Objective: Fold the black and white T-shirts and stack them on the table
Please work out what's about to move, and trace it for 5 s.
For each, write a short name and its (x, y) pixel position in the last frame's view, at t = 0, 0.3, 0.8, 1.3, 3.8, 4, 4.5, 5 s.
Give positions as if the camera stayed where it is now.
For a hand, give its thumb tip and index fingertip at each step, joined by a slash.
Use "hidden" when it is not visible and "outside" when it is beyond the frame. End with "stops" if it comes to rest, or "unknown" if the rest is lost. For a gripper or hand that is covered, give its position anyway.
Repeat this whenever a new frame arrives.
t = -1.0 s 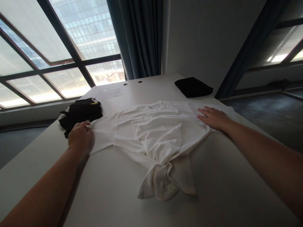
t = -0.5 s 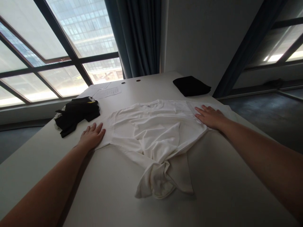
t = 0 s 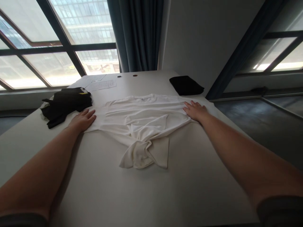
white T-shirt: (144, 123) (145, 123) (141, 127) (146, 140) (148, 143) (149, 150) (148, 154) (148, 175)
right hand: (183, 107)/(186, 103) (177, 116)/(171, 112) (176, 131)/(174, 134) (193, 128)/(191, 133) (200, 110)/(199, 106) (200, 133)/(196, 131) (207, 199)/(209, 199) (218, 211)/(208, 197)

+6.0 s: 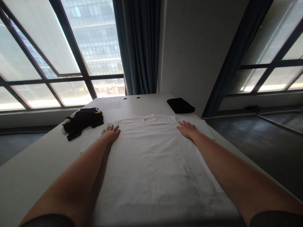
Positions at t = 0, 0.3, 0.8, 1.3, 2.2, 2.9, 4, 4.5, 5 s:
left hand: (121, 129)/(119, 125) (119, 126)/(114, 123) (116, 124)/(112, 123) (126, 126)/(123, 122) (129, 126)/(129, 122) (135, 120)/(133, 117) (132, 120)/(126, 118) (132, 120)/(125, 118) (128, 120)/(122, 118)
right hand: (176, 126)/(179, 122) (182, 121)/(187, 119) (183, 121)/(187, 118) (179, 121)/(181, 118) (182, 121)/(185, 118) (182, 121)/(184, 118) (176, 123)/(175, 119) (185, 123)/(185, 119) (198, 126)/(198, 124)

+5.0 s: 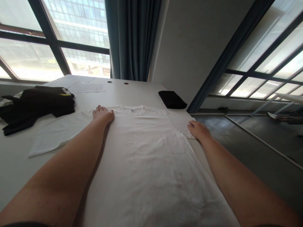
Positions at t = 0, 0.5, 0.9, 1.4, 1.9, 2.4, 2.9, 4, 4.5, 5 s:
white T-shirt: (141, 154) (143, 154) (142, 153) (142, 153) (144, 153) (144, 154) (145, 155) (142, 155) (131, 155) (124, 157)
left hand: (111, 110)/(103, 107) (125, 116)/(126, 112) (125, 115)/(125, 111) (125, 115)/(125, 111) (125, 115)/(125, 111) (132, 116)/(133, 111) (147, 128)/(150, 122) (140, 118)/(136, 113) (107, 127)/(103, 120) (58, 137)/(49, 132)
right hand: (189, 125)/(188, 122) (191, 125)/(197, 127) (195, 121)/(195, 121) (193, 121)/(190, 113) (175, 125)/(171, 110) (160, 146)/(152, 134) (180, 137)/(180, 137) (156, 114)/(162, 110) stops

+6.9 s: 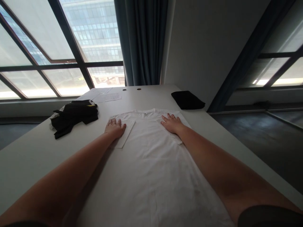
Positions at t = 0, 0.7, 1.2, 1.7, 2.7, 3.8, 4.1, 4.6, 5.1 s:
white T-shirt: (147, 158) (147, 154) (145, 148) (145, 147) (145, 146) (146, 145) (146, 146) (139, 150) (134, 156)
left hand: (125, 124)/(120, 120) (128, 115)/(123, 111) (128, 110)/(123, 107) (127, 108)/(122, 105) (130, 108)/(130, 105) (130, 108)/(127, 106) (130, 106)/(126, 104) (93, 164)/(99, 149) (65, 199)/(67, 200)
right hand: (161, 121)/(162, 115) (159, 113)/(161, 109) (157, 108)/(159, 105) (156, 107)/(159, 104) (156, 106)/(157, 103) (157, 106)/(156, 103) (155, 107)/(156, 103) (154, 105)/(154, 104) (107, 116)/(112, 114)

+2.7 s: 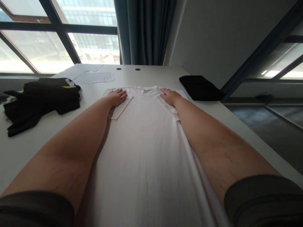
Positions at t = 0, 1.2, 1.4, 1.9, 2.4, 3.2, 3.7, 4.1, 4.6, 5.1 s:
white T-shirt: (143, 143) (144, 141) (145, 143) (137, 154) (129, 165) (128, 164) (146, 179) (154, 168) (150, 172) (153, 168)
left hand: (125, 94)/(125, 89) (125, 94)/(122, 91) (125, 91)/(120, 89) (63, 184)/(76, 157) outside outside unknown
right hand: (161, 94)/(161, 90) (161, 93)/(159, 90) (159, 95)/(159, 89) (159, 93)/(158, 91) (93, 105)/(100, 102) (100, 100)/(104, 95) (130, 89)/(133, 90) (139, 107)/(140, 100) (136, 104)/(138, 99) (135, 103)/(141, 96)

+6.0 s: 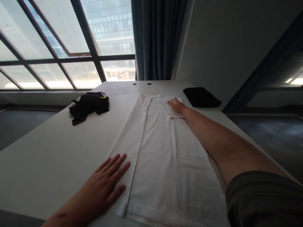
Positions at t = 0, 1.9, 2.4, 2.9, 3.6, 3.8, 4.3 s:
white T-shirt: (161, 148) (146, 147) (145, 146) (142, 146) (148, 141) stops
left hand: (123, 185)/(131, 164) (131, 203)/(133, 214) unknown
right hand: (168, 105)/(166, 103) (152, 108)/(151, 105) (153, 108)/(152, 107) (150, 107)/(149, 107) (154, 107)/(151, 105) (162, 130)/(155, 127) (184, 185)/(168, 170)

